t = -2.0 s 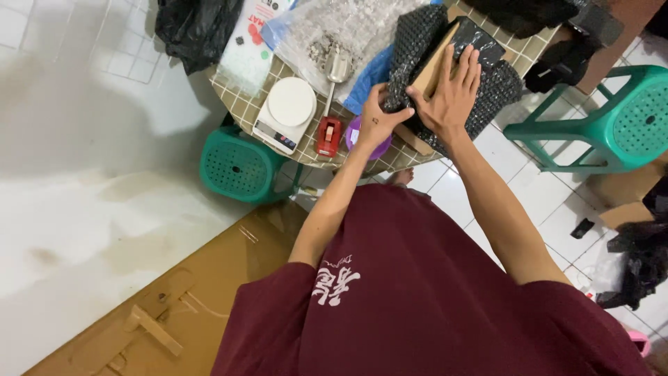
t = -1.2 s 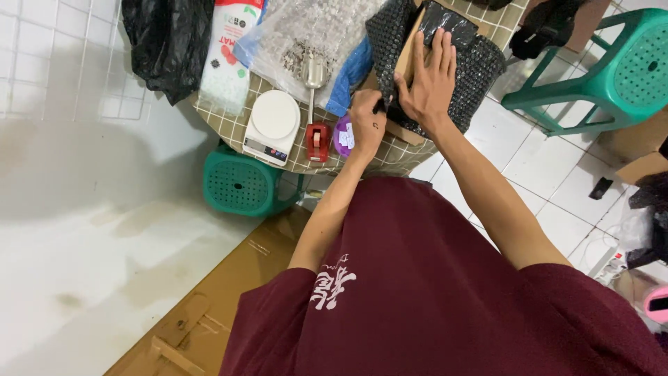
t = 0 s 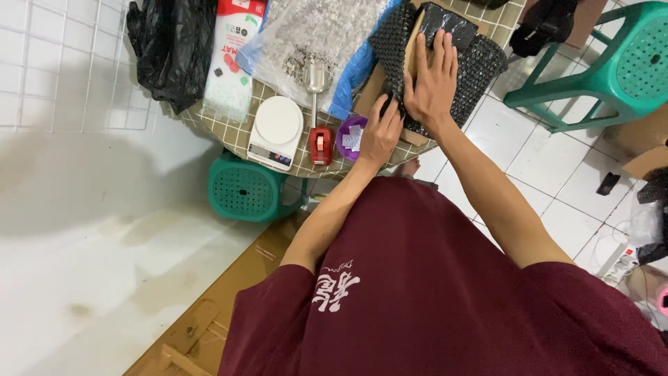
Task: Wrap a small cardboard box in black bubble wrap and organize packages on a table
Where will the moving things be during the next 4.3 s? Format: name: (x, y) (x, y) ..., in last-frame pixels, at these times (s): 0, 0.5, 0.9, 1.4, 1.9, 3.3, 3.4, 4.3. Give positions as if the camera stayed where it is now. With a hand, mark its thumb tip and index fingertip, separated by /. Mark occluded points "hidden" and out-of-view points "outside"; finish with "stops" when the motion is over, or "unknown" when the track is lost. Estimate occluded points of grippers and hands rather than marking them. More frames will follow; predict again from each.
black bubble wrap sheet: (445, 72) (445, 75) (445, 73) (437, 71) (434, 65) stops
left hand: (401, 114)/(398, 115) (398, 121)/(400, 117) (390, 115)/(390, 113) (388, 36)/(358, 55) outside/(388, 4) (410, 10)/(417, 7) (410, 12)/(420, 2) (411, 13)/(423, 10)
right hand: (404, 68)/(421, 33) (381, 87)/(418, 34) (387, 85)/(421, 33) (383, 83)/(416, 32) stops

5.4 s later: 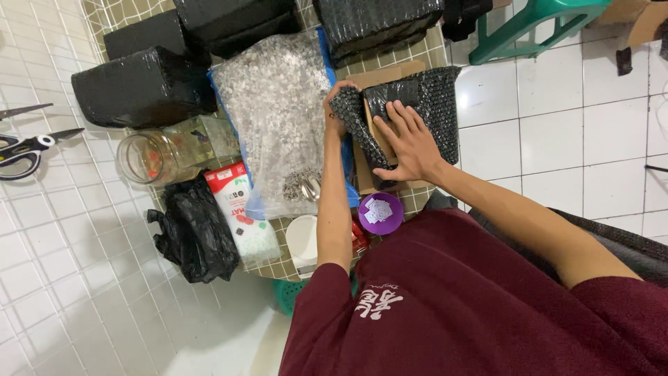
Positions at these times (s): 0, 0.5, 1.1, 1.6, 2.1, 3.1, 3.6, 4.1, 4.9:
small cardboard box: (395, 127) (394, 125) (393, 126) (398, 127) (400, 131) (396, 137) (398, 135) (400, 141) (398, 133)
black bubble wrap sheet: (405, 122) (404, 120) (407, 123) (412, 123) (413, 127) (409, 131) (412, 128) (414, 137) (416, 134)
left hand: (356, 95)/(356, 86) (358, 97)/(353, 85) (366, 85)/(362, 76) (389, 81)/(360, 77) (371, 97)/(370, 100) (385, 177)/(379, 97) (362, 136)/(370, 108) (372, 134)/(375, 104) (373, 136)/(388, 92)
right hand: (371, 171)/(372, 118) (372, 169)/(372, 117) (371, 167)/(372, 120) (376, 164)/(388, 129) (380, 162)/(382, 119) (381, 158)/(387, 120) (380, 158)/(386, 119) (379, 156)/(389, 113) (379, 154)/(392, 133)

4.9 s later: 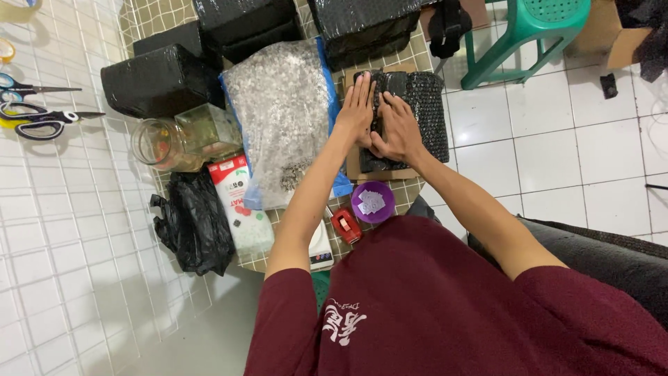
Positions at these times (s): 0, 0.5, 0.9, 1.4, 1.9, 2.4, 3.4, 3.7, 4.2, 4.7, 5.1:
small cardboard box: (386, 118) (386, 116) (387, 118) (389, 117) (398, 129) (398, 125) (398, 127) (399, 123) stops
black bubble wrap sheet: (403, 118) (403, 117) (402, 118) (404, 117) (411, 130) (414, 129) (411, 126) (411, 123) stops
left hand: (365, 125)/(376, 82) (365, 113)/(375, 83) (369, 109)/(376, 79) (375, 104)/(379, 79) (387, 133)/(383, 94) (388, 133)/(387, 98) (383, 108)/(384, 87) (383, 104)/(386, 81) (379, 99)/(388, 66) (391, 97)/(396, 69) (377, 134)/(400, 75)
right hand: (368, 133)/(380, 116) (374, 132)/(378, 111) (378, 131)/(379, 112) (375, 134)/(384, 115) (353, 74)/(372, 67) (359, 80)/(365, 77) (371, 77)/(376, 72) (388, 81)/(387, 73) (388, 77)/(385, 69) (397, 82)/(394, 72) (398, 79)/(393, 65)

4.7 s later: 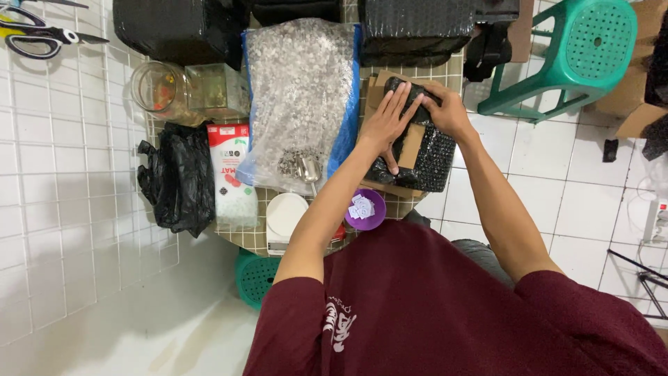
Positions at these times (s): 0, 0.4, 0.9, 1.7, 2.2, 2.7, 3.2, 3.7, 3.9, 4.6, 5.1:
left hand: (414, 120)/(428, 96) (387, 147)/(429, 100) (398, 169)/(428, 100) (400, 167)/(428, 102) (393, 174)/(433, 108) (386, 148)/(430, 106) (388, 156)/(430, 107) (395, 175)/(432, 109) stops
right hand: (422, 99)/(422, 88) (424, 97)/(424, 82) (411, 141)/(429, 123) (397, 172)/(418, 164) (397, 172)/(416, 165) (406, 184)/(418, 181) (411, 178)/(418, 181) (412, 180)/(413, 181) (414, 180)/(413, 175) (409, 174)/(408, 171) (407, 172)/(418, 156)

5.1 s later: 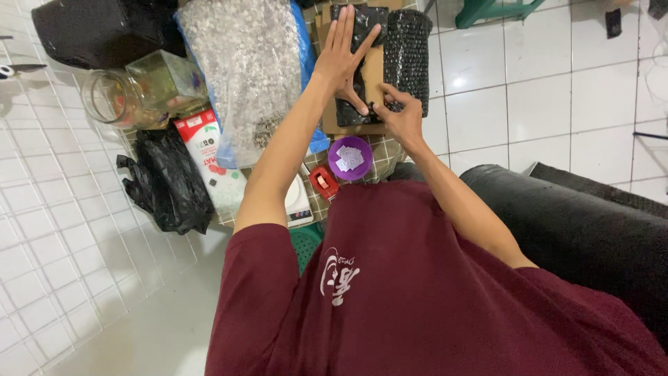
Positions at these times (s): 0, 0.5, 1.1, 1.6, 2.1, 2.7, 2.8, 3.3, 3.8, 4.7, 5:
left hand: (369, 114)/(379, 31) (377, 115)/(379, 30) (369, 111)/(379, 26) (371, 111)/(380, 26) (373, 115)/(375, 24) (371, 115)/(374, 23) (372, 114)/(373, 24) (357, 69)/(368, 22) (368, 89)/(368, 22) (370, 93)/(373, 25) (368, 92)/(377, 27)
right hand: (374, 105)/(381, 84) (371, 107)/(397, 67) (414, 91)/(412, 95) (396, 46)/(393, 41) (378, 38)/(382, 45) (378, 17)/(390, 12) (380, 17)/(390, 12) (377, 14)/(386, 36) (385, 24)/(384, 34) (377, 29)/(379, 45) (382, 31)/(379, 51)

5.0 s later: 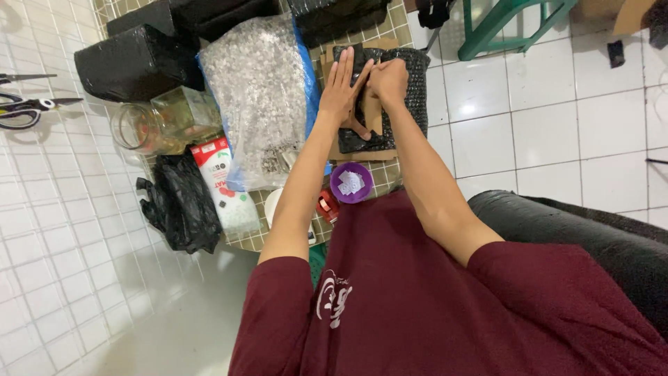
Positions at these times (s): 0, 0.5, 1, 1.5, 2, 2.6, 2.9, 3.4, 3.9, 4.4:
small cardboard box: (368, 102) (366, 99) (366, 97) (365, 102) (362, 105) (362, 106) (359, 106) (359, 107) (363, 107) (356, 108)
black bubble wrap sheet: (387, 98) (389, 97) (401, 94) (408, 91) (406, 94) (398, 89) (392, 88) (386, 98) (383, 101) (363, 107)
left hand: (366, 118)/(373, 61) (371, 137)/(370, 60) (371, 138)/(369, 59) (370, 142)/(371, 61) (366, 147)/(368, 66) (363, 149)/(366, 66) (363, 145)/(364, 64) (364, 148)/(362, 67) (366, 147)/(365, 69) (346, 115)/(346, 80)
right hand: (378, 64)/(375, 82) (431, 84)/(432, 100) (455, 87)/(429, 93) (438, 52)/(433, 54) (385, 53)/(370, 52) (380, 48)/(373, 57) (384, 66)/(369, 61) (358, 49)/(360, 52) (357, 57)/(357, 54) (353, 53)/(356, 52)

